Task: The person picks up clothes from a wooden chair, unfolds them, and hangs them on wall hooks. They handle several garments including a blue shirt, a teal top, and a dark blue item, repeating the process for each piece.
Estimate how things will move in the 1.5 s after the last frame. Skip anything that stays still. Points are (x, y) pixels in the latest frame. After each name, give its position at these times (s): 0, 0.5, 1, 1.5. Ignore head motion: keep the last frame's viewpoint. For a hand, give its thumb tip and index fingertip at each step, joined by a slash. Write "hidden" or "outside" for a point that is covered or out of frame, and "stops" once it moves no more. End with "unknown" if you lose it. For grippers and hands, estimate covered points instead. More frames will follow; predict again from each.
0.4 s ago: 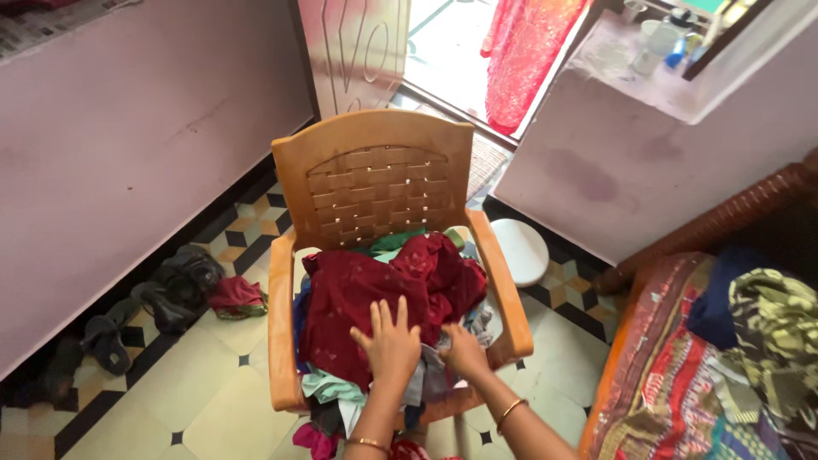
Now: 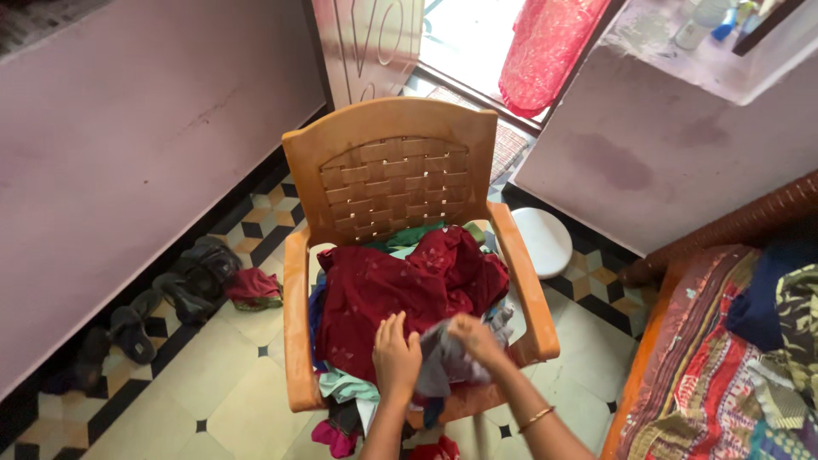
gray garment: (445, 358) (435, 242) (383, 314) (411, 380)
left hand: (415, 331)/(400, 309) (406, 277)/(398, 273) (388, 260)/(389, 228) (422, 319)/(410, 279)
right hand: (444, 325)/(447, 331) (515, 206)/(492, 182) (412, 319)/(422, 289) (441, 274)/(430, 250)

